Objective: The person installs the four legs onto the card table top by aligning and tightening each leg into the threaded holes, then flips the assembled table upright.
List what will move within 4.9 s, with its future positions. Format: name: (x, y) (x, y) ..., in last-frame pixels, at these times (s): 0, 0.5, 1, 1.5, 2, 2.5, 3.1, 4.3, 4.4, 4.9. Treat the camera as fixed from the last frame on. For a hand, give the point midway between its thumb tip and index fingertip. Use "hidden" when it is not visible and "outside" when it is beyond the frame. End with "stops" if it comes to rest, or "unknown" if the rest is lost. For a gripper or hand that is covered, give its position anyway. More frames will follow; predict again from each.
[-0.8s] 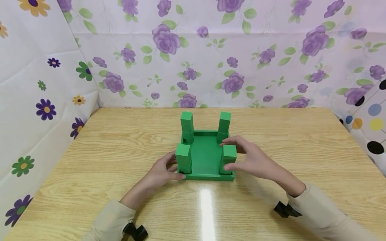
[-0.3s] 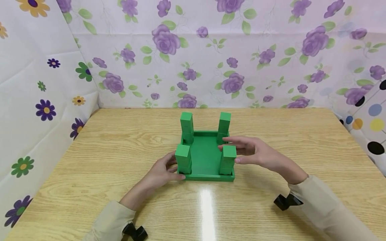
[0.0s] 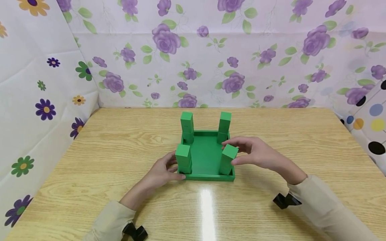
green square table leg: (228, 159) (228, 160) (228, 160) (228, 160) (228, 160) (228, 160) (228, 160) (227, 154) (227, 152) (232, 135)
left hand: (182, 162) (182, 162) (182, 162) (182, 162) (182, 163) (181, 163) (181, 164) (183, 164) (182, 162) (179, 155)
right hand: (224, 152) (224, 155) (224, 154) (223, 153) (222, 153) (229, 163) (225, 165) (224, 163) (224, 161) (232, 153)

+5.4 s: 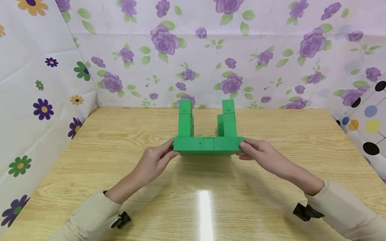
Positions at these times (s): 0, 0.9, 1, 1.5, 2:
green square table leg: (229, 118) (226, 117) (225, 117) (225, 117) (227, 108)
left hand: (176, 144) (177, 147) (176, 149) (177, 150) (174, 136)
right hand: (234, 141) (231, 147) (230, 148) (230, 149) (234, 136)

